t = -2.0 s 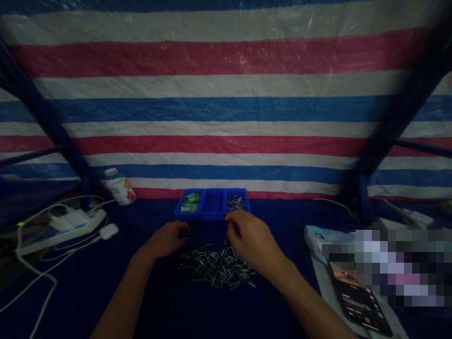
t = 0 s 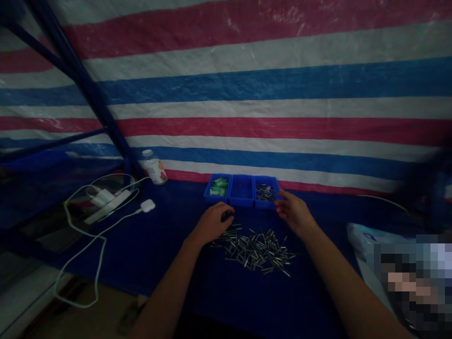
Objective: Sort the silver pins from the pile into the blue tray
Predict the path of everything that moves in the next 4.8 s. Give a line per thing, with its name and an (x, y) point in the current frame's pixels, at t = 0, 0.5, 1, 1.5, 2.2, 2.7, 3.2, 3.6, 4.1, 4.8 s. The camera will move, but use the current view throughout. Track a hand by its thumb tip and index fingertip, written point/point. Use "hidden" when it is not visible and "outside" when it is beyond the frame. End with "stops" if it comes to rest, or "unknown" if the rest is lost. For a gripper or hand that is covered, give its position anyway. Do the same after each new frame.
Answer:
left hand: (233, 220)/(236, 216) (127, 210)/(118, 201) (118, 207)/(100, 209) (117, 211)/(105, 212) (111, 219)/(107, 211) (109, 219)/(104, 211) (103, 212)/(95, 210) (106, 217)/(101, 211) (107, 217)/(100, 211) (109, 218)/(106, 210)
right hand: (279, 192)/(279, 196) (261, 200)/(261, 205) (261, 202)/(260, 204) (259, 204)/(258, 208) (253, 211)/(252, 212) stops

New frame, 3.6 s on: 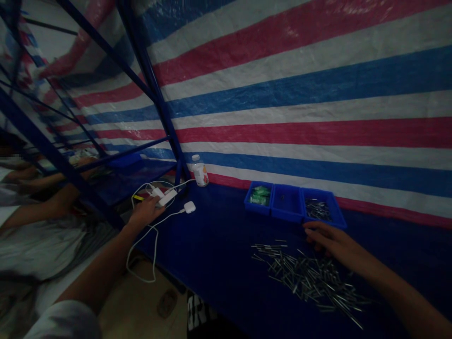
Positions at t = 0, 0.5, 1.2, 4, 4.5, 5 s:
white paper tissue: hidden hidden hidden outside outside (440, 280)
right hand: (305, 227)/(299, 227) (304, 227)/(299, 226) (304, 227)/(299, 227) outside outside (426, 229)/(413, 223)

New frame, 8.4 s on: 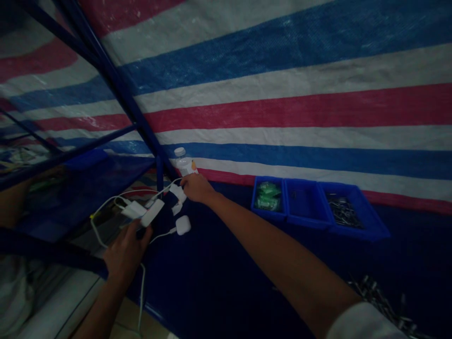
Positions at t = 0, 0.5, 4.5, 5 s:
white power strip with plugged-in chargers: (145, 214) (148, 219) (145, 230) (139, 230)
left hand: (148, 226)/(138, 220) (150, 235)/(144, 226) (148, 246)/(149, 233) (146, 243)/(147, 232)
right hand: (185, 187)/(179, 185) (206, 232)/(199, 225) unknown

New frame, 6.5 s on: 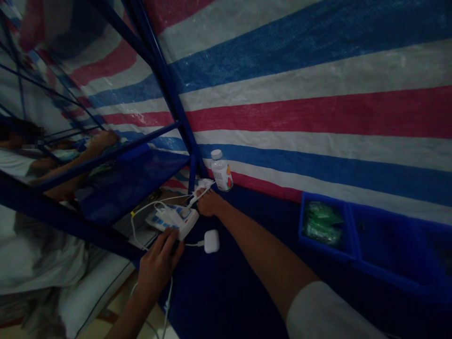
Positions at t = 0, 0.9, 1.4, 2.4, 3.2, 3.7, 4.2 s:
white paper tissue: (203, 186) (216, 200) (224, 207) (214, 212) (199, 208) (203, 188) (197, 199)
crumpled white tissue: (197, 197) (212, 218) (225, 219) (216, 218) hidden hidden hidden
right hand: (197, 204)/(196, 195) (219, 222)/(216, 221) (230, 208)/(222, 203) (222, 212)/(216, 207) (205, 207)/(202, 209) (198, 204)/(201, 191) (202, 214)/(194, 206)

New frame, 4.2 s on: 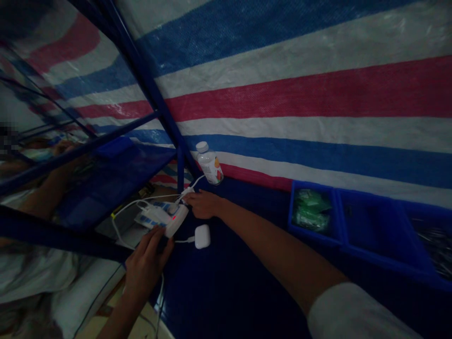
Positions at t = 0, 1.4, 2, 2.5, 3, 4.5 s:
white power strip with plugged-in chargers: (166, 218) (165, 218) (171, 216) (181, 205) (181, 208) (159, 226)
white paper tissue: (187, 194) (215, 211) (241, 225) (278, 237) outside outside
crumpled white tissue: hidden hidden (252, 239) (291, 256) outside outside
left hand: (171, 239)/(165, 229) (169, 239)/(167, 229) (176, 238)/(180, 228) (189, 226)/(195, 218) (184, 223)/(190, 213) outside
right hand: (192, 210)/(184, 202) (216, 226)/(213, 227) (252, 227)/(244, 212) (290, 240)/(281, 226) outside/(329, 317) outside

